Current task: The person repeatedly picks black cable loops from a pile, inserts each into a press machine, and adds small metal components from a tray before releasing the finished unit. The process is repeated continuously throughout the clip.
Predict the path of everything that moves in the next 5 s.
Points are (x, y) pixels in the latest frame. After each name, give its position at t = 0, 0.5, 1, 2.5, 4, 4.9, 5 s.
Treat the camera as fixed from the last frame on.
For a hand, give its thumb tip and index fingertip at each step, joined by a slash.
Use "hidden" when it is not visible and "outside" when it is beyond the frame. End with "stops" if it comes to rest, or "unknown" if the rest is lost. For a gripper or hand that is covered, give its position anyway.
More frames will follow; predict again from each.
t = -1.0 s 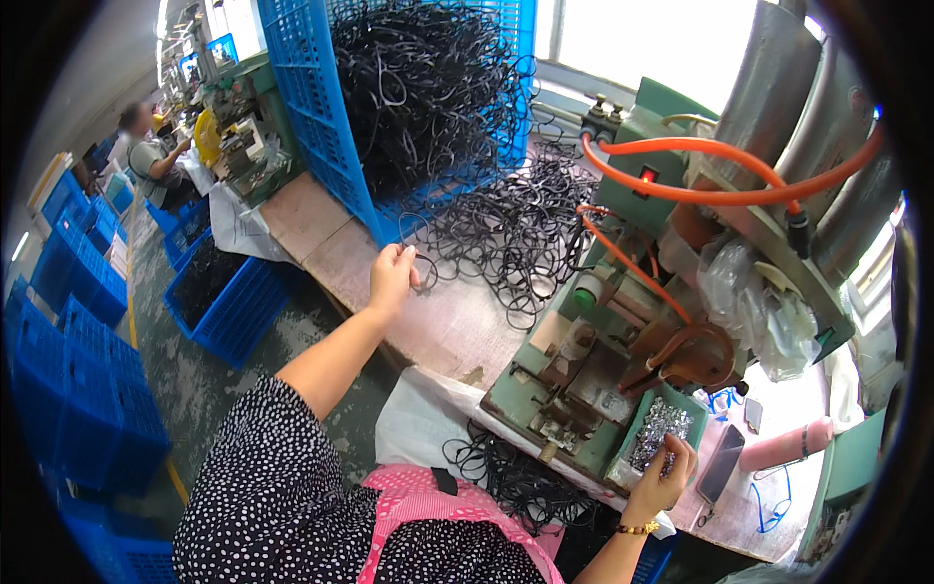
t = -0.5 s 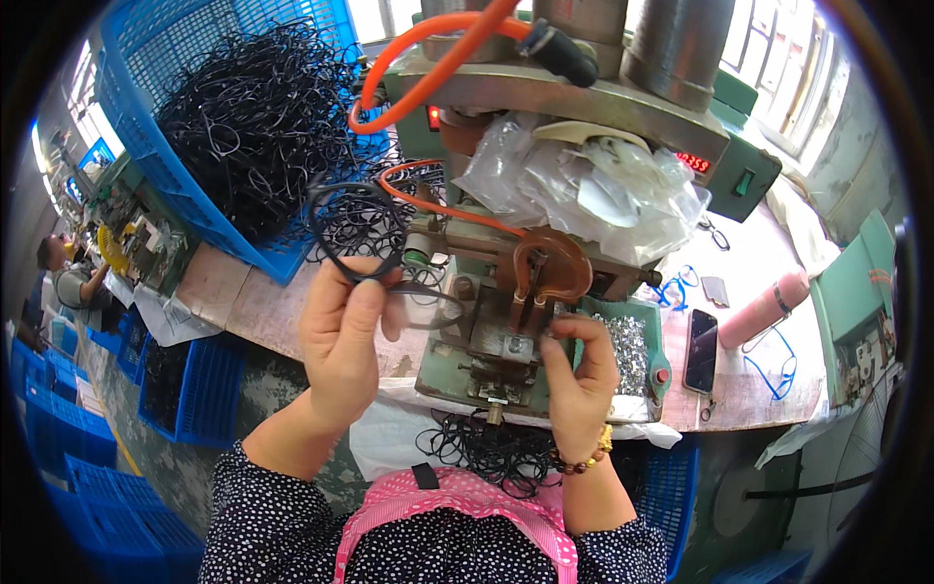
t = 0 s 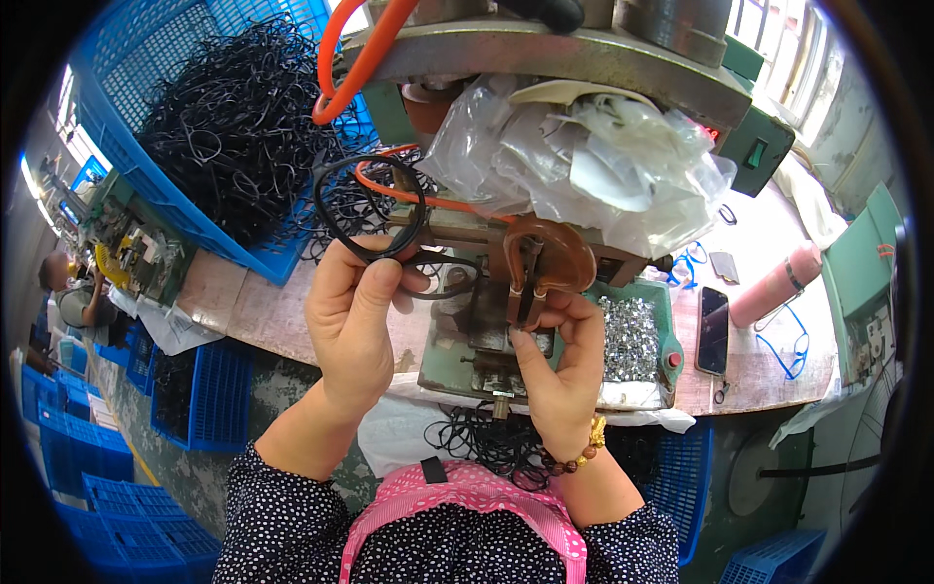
black cable loop: (385, 234) (365, 304) (516, 314) (615, 310) hidden hidden hidden
black cable loop: hidden hidden hidden hidden (351, 221) (367, 329) (368, 328)
left hand: (384, 266)/(390, 243) (421, 329)/(421, 302) (505, 355)/(506, 331) (407, 257)/(403, 235) (349, 228)/(343, 222) (350, 305)/(351, 319) (352, 306)/(353, 318)
right hand: (517, 339)/(548, 300) (530, 344)/(552, 293) (611, 345)/(621, 316) (624, 350)/(630, 349) (635, 357)/(632, 350) (637, 350)/(642, 343) (640, 348)/(646, 338)

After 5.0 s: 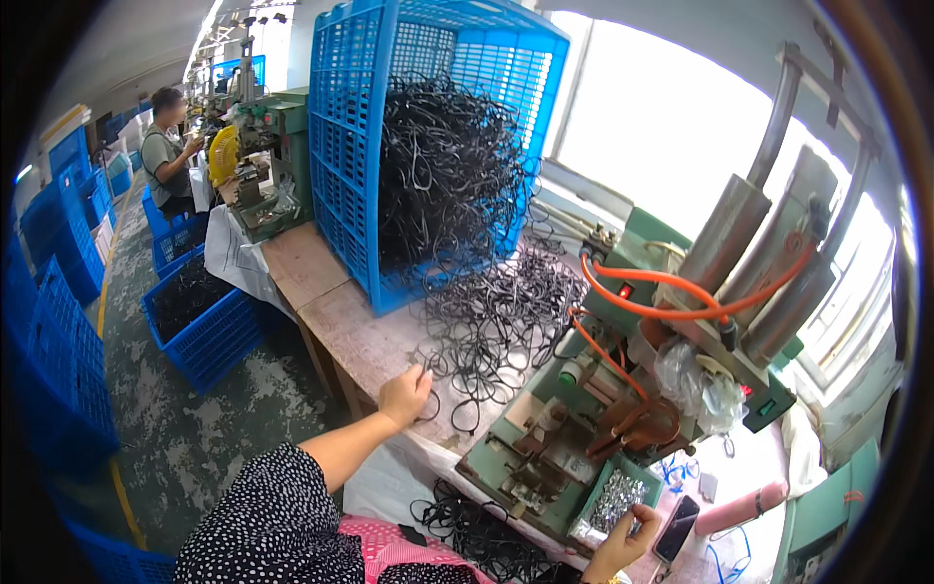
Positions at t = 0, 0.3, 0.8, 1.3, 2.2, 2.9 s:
left hand: (428, 373)/(419, 382) (434, 375)/(426, 380) (444, 368)/(433, 378) (451, 188)/(454, 130) (443, 211)/(460, 196) (457, 260)/(463, 235)

